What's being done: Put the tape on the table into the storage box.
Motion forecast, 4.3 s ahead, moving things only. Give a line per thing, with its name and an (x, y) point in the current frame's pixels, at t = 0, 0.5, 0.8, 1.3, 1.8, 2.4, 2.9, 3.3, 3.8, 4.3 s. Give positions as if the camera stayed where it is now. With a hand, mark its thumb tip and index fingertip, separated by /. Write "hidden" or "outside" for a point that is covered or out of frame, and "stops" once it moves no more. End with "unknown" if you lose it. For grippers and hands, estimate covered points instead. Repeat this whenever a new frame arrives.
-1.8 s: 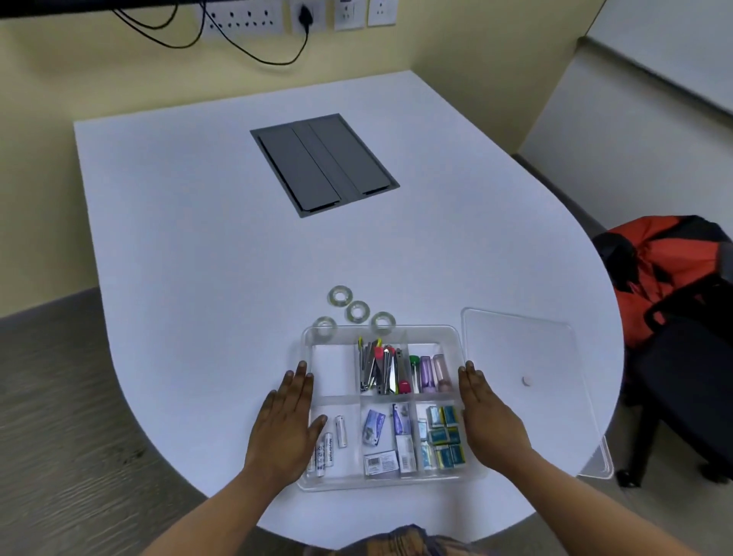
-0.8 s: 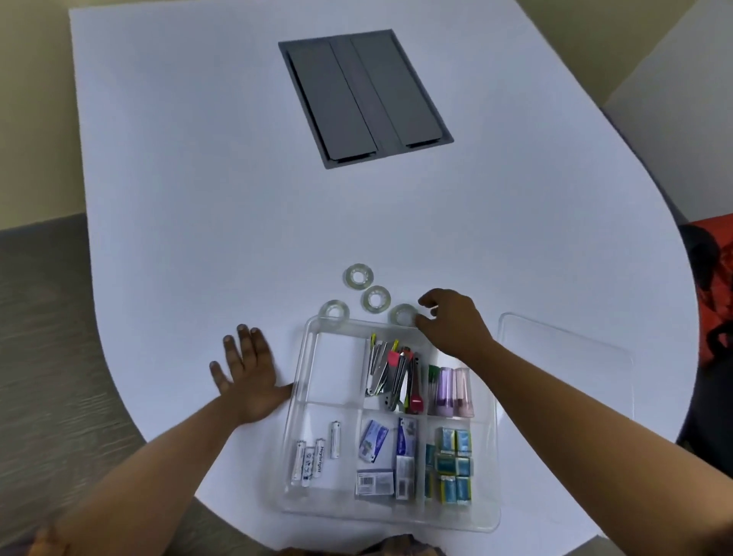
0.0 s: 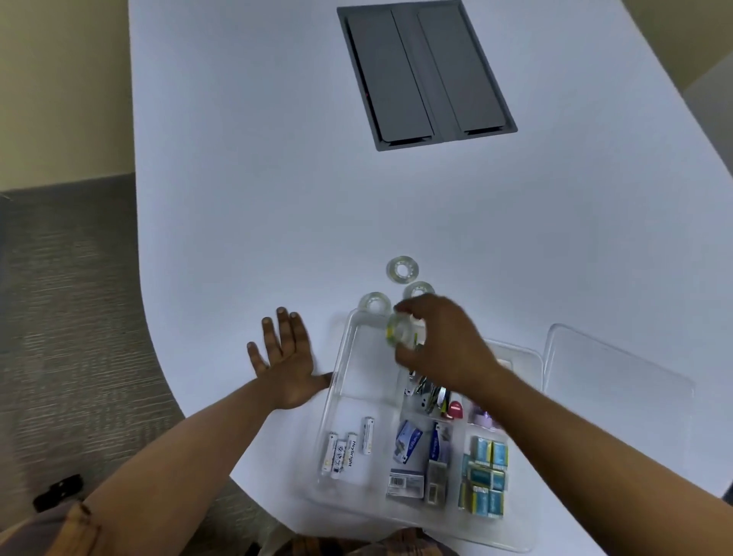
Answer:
clear tape roll: (401, 331) (377, 379) stops
clear tape roll: (418, 291) (418, 291) (418, 291) (419, 295) (423, 292) (387, 363) stops
clear tape roll: (374, 305) (374, 305) (374, 305) (374, 305) (374, 305) (374, 305) (374, 305) (378, 302) (385, 277) (378, 380)
left hand: (344, 374)/(292, 315) (343, 376)/(290, 315) (343, 375)/(291, 314) (343, 375)/(293, 315) (341, 376)/(292, 317) (341, 376)/(291, 316) (332, 334)/(314, 294) (388, 294)/(375, 279) (396, 294)/(389, 274) (384, 391)/(409, 361)
right hand: (395, 351)/(396, 311) (386, 386)/(385, 371) (385, 351)/(377, 335) (409, 300)/(437, 283) (416, 308)/(431, 288) (394, 392)/(395, 354) (443, 373)/(476, 324) (450, 384)/(474, 336) stops

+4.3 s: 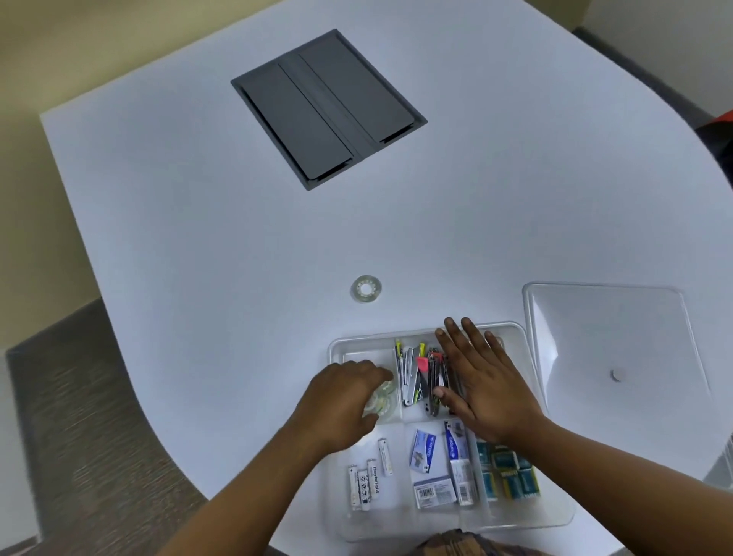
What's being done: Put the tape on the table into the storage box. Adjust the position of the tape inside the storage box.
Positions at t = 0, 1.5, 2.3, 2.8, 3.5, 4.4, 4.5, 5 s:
clear tape roll: (377, 401) (358, 401) stops
clear tape roll: (366, 288) (370, 284) (370, 380) (365, 382) (377, 382) (376, 375) (374, 380) (361, 372)
left hand: (378, 411)/(393, 374) (376, 300)/(368, 273) (375, 396)/(372, 379) (318, 422)/(276, 393) (331, 434)/(284, 397) stops
right hand: (437, 381)/(443, 329) (436, 380)/(442, 328) (438, 378)/(442, 328) (414, 387)/(405, 358) (382, 385)/(368, 365) (388, 388)/(378, 370) (393, 386)/(388, 379) (392, 389)/(386, 392)

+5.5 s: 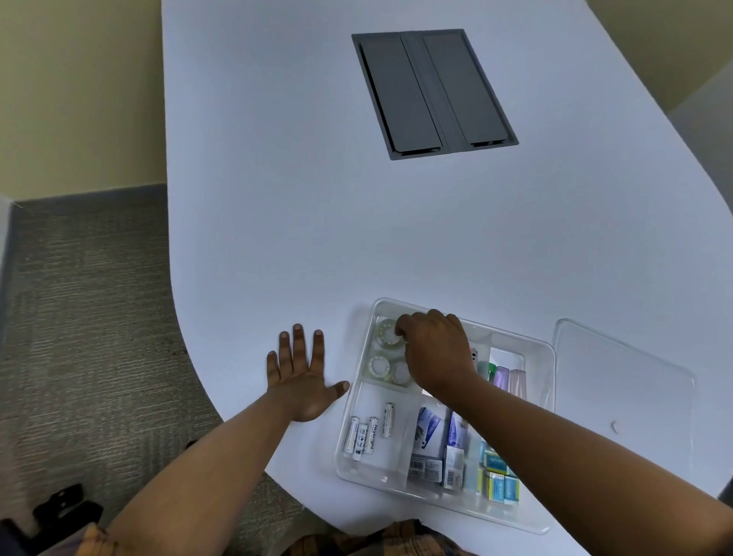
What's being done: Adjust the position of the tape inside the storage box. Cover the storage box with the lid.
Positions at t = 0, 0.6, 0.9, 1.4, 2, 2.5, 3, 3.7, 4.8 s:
clear tape roll: (379, 367) (380, 366) (397, 364) (391, 367) (383, 363) stops
clear plastic lid: (619, 426) (619, 426) (619, 426) (619, 426) (619, 426) (619, 426) (619, 426) (638, 410) (529, 299)
left hand: (348, 382)/(313, 332) (347, 383)/(314, 332) (347, 383)/(315, 333) (347, 383)/(314, 332) (347, 382)/(314, 332) (345, 380)/(313, 330) (530, 425)/(511, 379) (660, 485)/(615, 432) (422, 277)/(412, 265)
right hand: (423, 346)/(402, 335) (383, 355)/(392, 343) (408, 349)/(412, 336) (403, 365)/(402, 347) (411, 367)/(404, 346) (478, 402)/(481, 372) (545, 506)/(596, 439) (614, 483)/(617, 431) outside

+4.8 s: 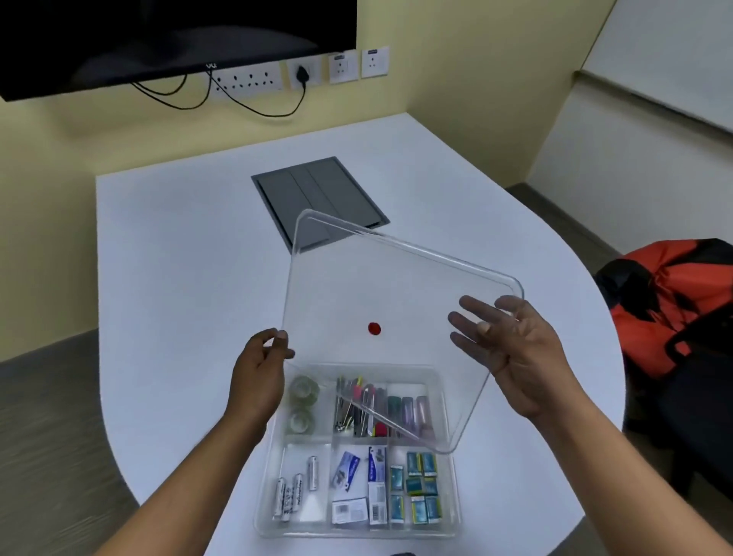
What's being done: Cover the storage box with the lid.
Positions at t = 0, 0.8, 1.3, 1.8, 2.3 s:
clear plastic lid: (376, 328) (373, 427) (361, 436) (360, 434) (373, 394)
clear compartment storage box: (361, 447) (361, 447) (361, 447) (361, 443) (372, 401)
left hand: (281, 331)/(281, 326) (299, 453)/(274, 419) (300, 449)/(271, 411) (275, 532)/(290, 402) (301, 480)/(305, 367)
right hand: (478, 324)/(493, 306) (429, 421)/(463, 396) (414, 442)/(450, 403) (431, 530)/(424, 404) (437, 474)/(431, 363)

